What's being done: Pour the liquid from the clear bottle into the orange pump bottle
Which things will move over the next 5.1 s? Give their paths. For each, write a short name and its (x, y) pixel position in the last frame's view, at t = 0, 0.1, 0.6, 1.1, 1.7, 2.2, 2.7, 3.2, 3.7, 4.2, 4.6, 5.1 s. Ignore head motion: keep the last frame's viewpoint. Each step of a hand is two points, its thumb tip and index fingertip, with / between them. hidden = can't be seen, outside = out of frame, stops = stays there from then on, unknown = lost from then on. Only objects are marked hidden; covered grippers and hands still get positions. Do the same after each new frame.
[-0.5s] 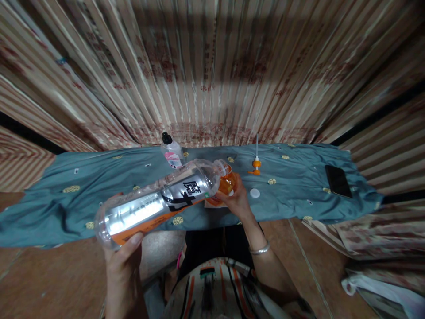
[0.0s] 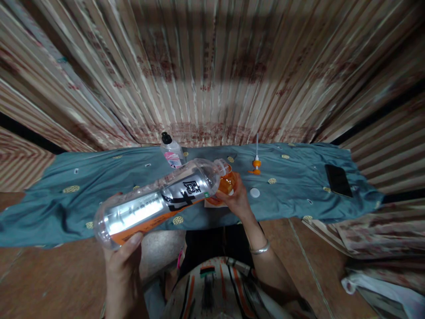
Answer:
left hand: (139, 226)/(126, 206) (139, 226)/(124, 204) (141, 227)/(126, 207) (142, 226)/(127, 206) (143, 226)/(127, 206) (142, 227)/(126, 207) (143, 228)/(125, 207) (145, 228)/(125, 205) (141, 228)/(121, 204) (143, 229)/(122, 204) (141, 228)/(118, 201) (143, 228)/(122, 202)

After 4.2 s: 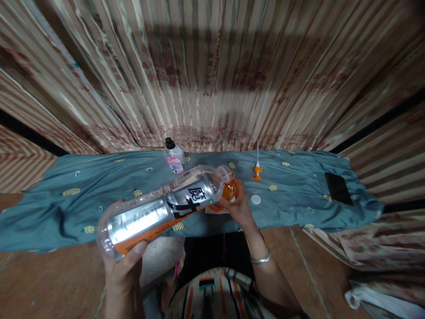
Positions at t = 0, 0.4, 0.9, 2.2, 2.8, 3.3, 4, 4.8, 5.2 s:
left hand: (145, 236)/(125, 208) (143, 235)/(120, 206) (145, 234)/(124, 207) (143, 233)/(124, 208) (146, 233)/(130, 212) (141, 232)/(128, 213) (140, 233)/(115, 202) stops

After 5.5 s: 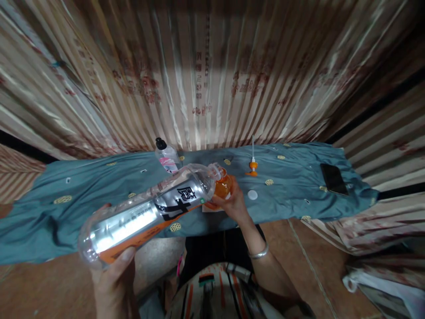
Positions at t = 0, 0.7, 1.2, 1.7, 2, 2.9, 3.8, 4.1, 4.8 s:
large clear bottle with silver and orange label: (149, 214) (149, 213) (150, 213) (150, 214) (149, 213) (151, 214) (156, 219) (155, 220) (155, 223)
left hand: (135, 238)/(107, 208) (134, 239)/(106, 208) (132, 240)/(104, 211) (131, 240)/(102, 210) (133, 240)/(105, 207) (136, 241)/(109, 213) (136, 247)/(129, 226) (139, 247)/(127, 227) (141, 251)/(113, 227)

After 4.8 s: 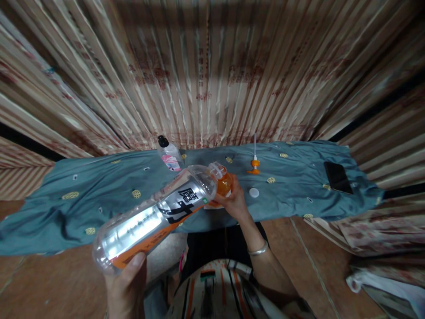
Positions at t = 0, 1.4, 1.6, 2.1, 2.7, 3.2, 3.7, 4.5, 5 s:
left hand: (145, 243)/(118, 221) (145, 247)/(120, 225) (145, 247)/(122, 223) (146, 246)/(117, 223) (146, 245)/(116, 224) (147, 247)/(113, 224) (143, 248)/(114, 224) (139, 246)/(127, 233) (134, 251)/(120, 230)

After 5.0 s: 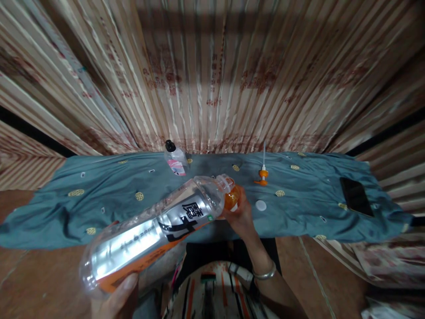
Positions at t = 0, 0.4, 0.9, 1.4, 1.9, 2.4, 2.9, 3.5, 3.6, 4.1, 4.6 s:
left hand: (130, 264)/(120, 236) (135, 262)/(114, 233) (135, 261)/(117, 236) (139, 257)/(115, 226) (140, 257)/(119, 230) (135, 257)/(116, 231) (131, 258)/(115, 233) (141, 257)/(121, 235) (143, 259)/(122, 237) (140, 258)/(123, 237) (141, 258)/(123, 241)

